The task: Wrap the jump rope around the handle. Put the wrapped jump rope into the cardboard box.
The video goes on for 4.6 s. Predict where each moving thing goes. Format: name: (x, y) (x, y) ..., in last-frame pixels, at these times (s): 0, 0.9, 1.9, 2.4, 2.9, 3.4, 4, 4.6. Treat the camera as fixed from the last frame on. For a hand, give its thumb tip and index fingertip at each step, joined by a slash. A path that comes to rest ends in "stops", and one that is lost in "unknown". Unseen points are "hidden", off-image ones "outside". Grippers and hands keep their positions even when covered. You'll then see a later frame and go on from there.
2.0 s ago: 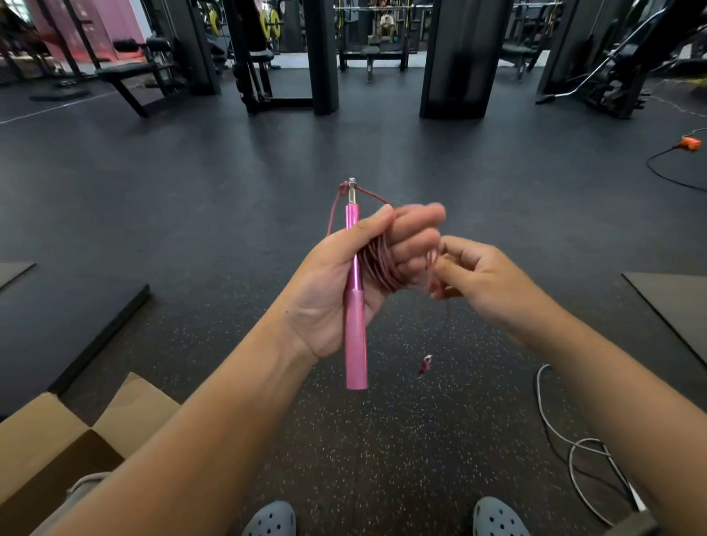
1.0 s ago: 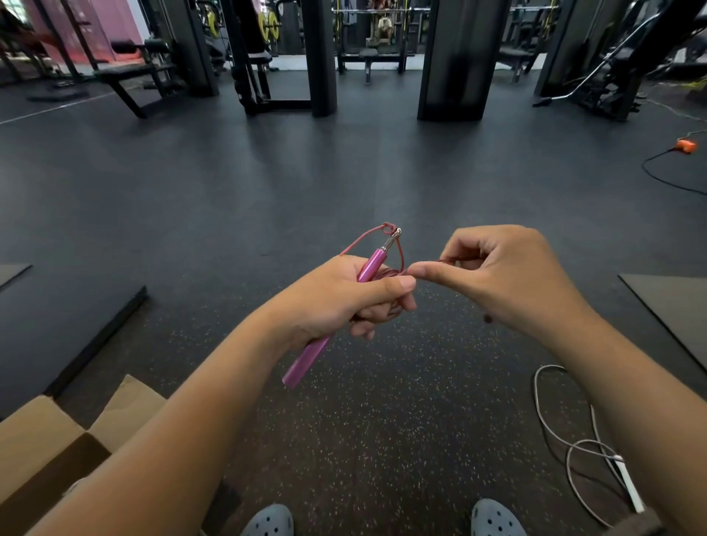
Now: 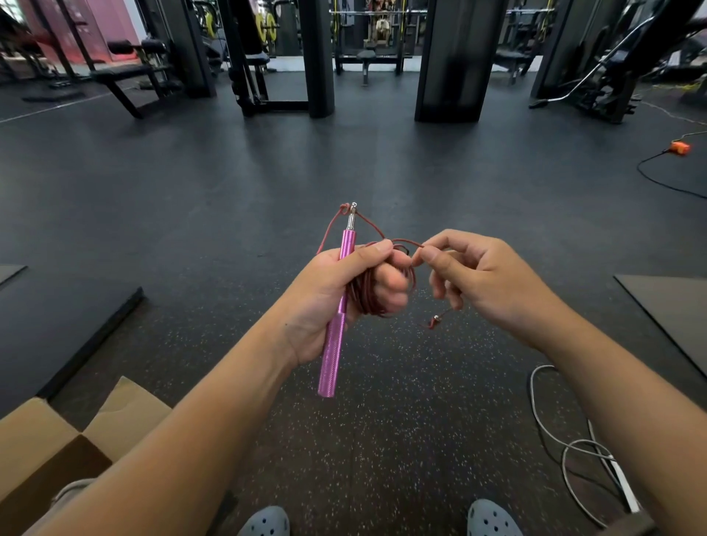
pink jump rope: (365, 290) (378, 270) (402, 314) (390, 304) (347, 301) (131, 326) outside outside
left hand: (391, 244)/(409, 267) (399, 260)/(398, 253) (408, 297)/(414, 315) (380, 268)/(386, 283) (354, 254)/(360, 274) (196, 294)/(205, 291) outside outside
right hand: (423, 249)/(417, 267) (388, 356)/(351, 330) (414, 283)/(417, 250) (410, 295)/(383, 278) (376, 284)/(358, 275) (236, 296)/(228, 286) outside (42, 526)/(43, 521)

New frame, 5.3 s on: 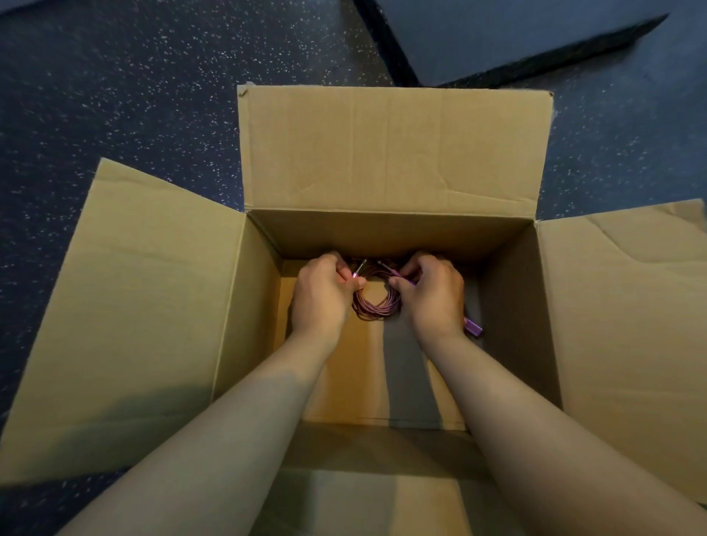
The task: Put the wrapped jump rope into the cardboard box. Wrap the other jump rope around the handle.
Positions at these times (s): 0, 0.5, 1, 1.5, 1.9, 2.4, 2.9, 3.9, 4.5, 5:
pink jump rope: (377, 296) (379, 301) (389, 304) hidden hidden hidden hidden hidden hidden hidden
left hand: (363, 277)/(349, 280) (369, 271)/(359, 275) (375, 279)/(370, 268) unknown
right hand: (393, 278)/(402, 277) (392, 278)/(399, 283) (412, 289)/(414, 283) unknown

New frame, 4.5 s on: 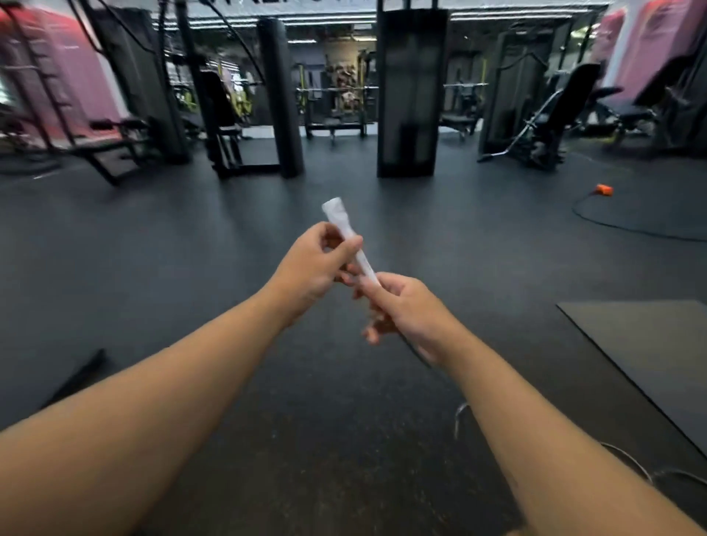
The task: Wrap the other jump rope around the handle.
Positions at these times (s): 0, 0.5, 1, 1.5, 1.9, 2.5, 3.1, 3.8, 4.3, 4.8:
grey jump rope with white handle: (362, 260) (348, 271) (344, 228) (331, 276) (310, 343) (310, 285) (331, 310) (320, 305) (308, 274) (309, 268)
left hand: (358, 241)/(352, 246) (324, 278)/(318, 281) (340, 248)/(336, 262) (325, 272)/(280, 222) (345, 322)/(336, 333) (277, 260)/(291, 264) (319, 285)/(320, 291) (302, 256)/(318, 288) (262, 250)/(279, 266) (292, 270)/(304, 277)
right hand: (356, 281)/(353, 300) (372, 273)/(365, 276) (394, 253)/(366, 262) (358, 284)/(341, 292) (329, 296)/(342, 302) (358, 277)/(344, 310) (359, 295)/(371, 315) (401, 272)/(409, 311) (373, 287)/(360, 318) (337, 282)/(344, 308)

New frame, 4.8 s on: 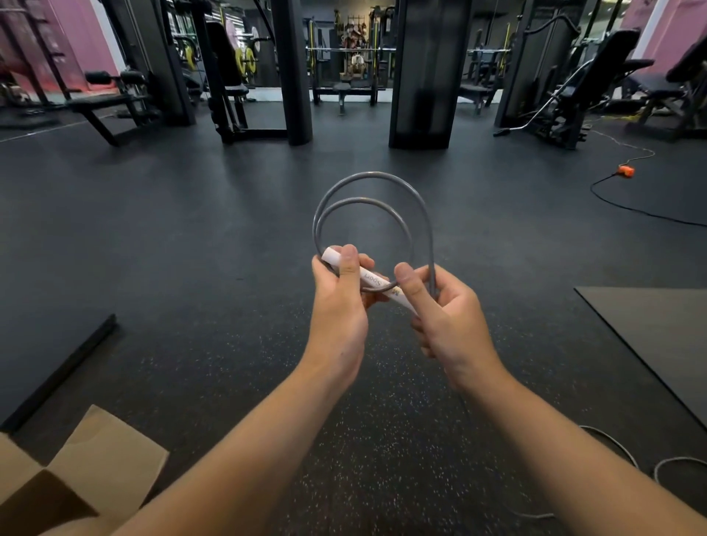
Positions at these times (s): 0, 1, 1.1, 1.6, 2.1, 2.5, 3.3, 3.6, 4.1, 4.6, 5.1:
grey jump rope with white handle: (371, 245) (398, 342) (387, 315) (384, 274) (420, 269) (398, 350) (381, 253) (375, 249) (388, 301) (392, 360) (395, 281)
left hand: (347, 247)/(359, 255) (422, 313)/(413, 319) (399, 275)/(401, 291) (344, 245)/(365, 260) (372, 257)/(346, 266) (425, 334)/(411, 327) (344, 244)/(359, 253) (348, 258)/(360, 264) (378, 272)/(349, 212) (433, 357)/(427, 333) (385, 247)/(388, 255)
right hand: (402, 263)/(405, 292) (439, 268)/(434, 298) (476, 241)/(454, 289) (415, 280)/(402, 296) (450, 259)/(435, 268) (402, 309)/(403, 302) (447, 264)/(412, 288) (403, 279)/(401, 288) (435, 304)/(442, 316) (425, 328)/(431, 301) (482, 245)/(446, 302)

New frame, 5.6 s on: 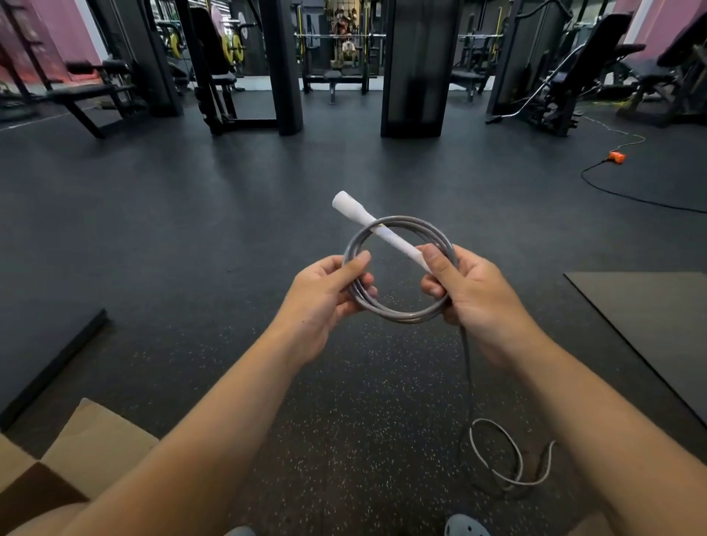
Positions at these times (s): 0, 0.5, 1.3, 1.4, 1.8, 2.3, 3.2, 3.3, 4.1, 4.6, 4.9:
grey jump rope with white handle: (400, 265) (398, 339) (366, 264) (369, 252) (356, 244) (375, 292) (395, 291) (398, 283) (408, 314) (399, 347) (361, 262)
left hand: (369, 255)/(365, 266) (414, 326)/(407, 318) (335, 214)/(341, 248) (325, 213)/(341, 244) (315, 242)/(344, 265) (366, 266)/(343, 208) (389, 253)/(394, 262) (380, 246)/(385, 256) (380, 290)/(344, 217) (423, 316)/(406, 322) (352, 227)/(343, 248)
right hand: (425, 247)/(413, 259) (397, 301)/(401, 287) (469, 259)/(462, 280) (448, 273)/(438, 277) (367, 279)/(372, 287) (402, 304)/(418, 308) (469, 224)/(446, 289) (450, 231)/(414, 284) (409, 284)/(405, 294) (417, 251)/(410, 286) (461, 271)/(459, 293)

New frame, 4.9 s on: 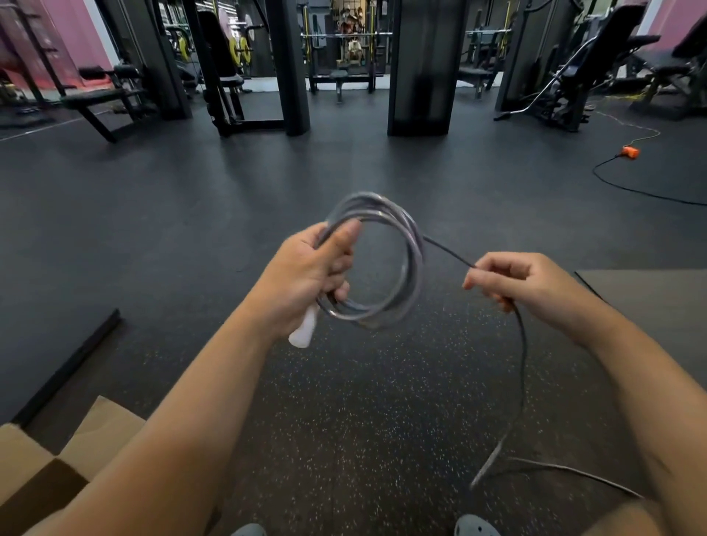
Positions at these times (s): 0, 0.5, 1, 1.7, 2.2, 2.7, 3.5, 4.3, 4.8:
grey jump rope with white handle: (369, 261) (346, 254) (380, 249) (393, 343) (408, 317) (397, 287) (416, 371) (377, 250) (375, 262)
left hand: (359, 226)/(351, 247) (328, 247)/(347, 273) (374, 261)/(376, 266) (422, 349)/(423, 304) (419, 296)/(419, 289) (390, 256)/(385, 269) (440, 343)/(416, 347) (347, 219)/(348, 244) (339, 252)/(360, 276)
right hand: (469, 270)/(468, 292) (388, 275)/(358, 289) (396, 273)/(400, 281) (417, 324)/(424, 315) (471, 224)/(450, 282) (404, 285)/(402, 277) (407, 279)/(419, 297) (470, 253)/(449, 244) (372, 292)/(376, 293)

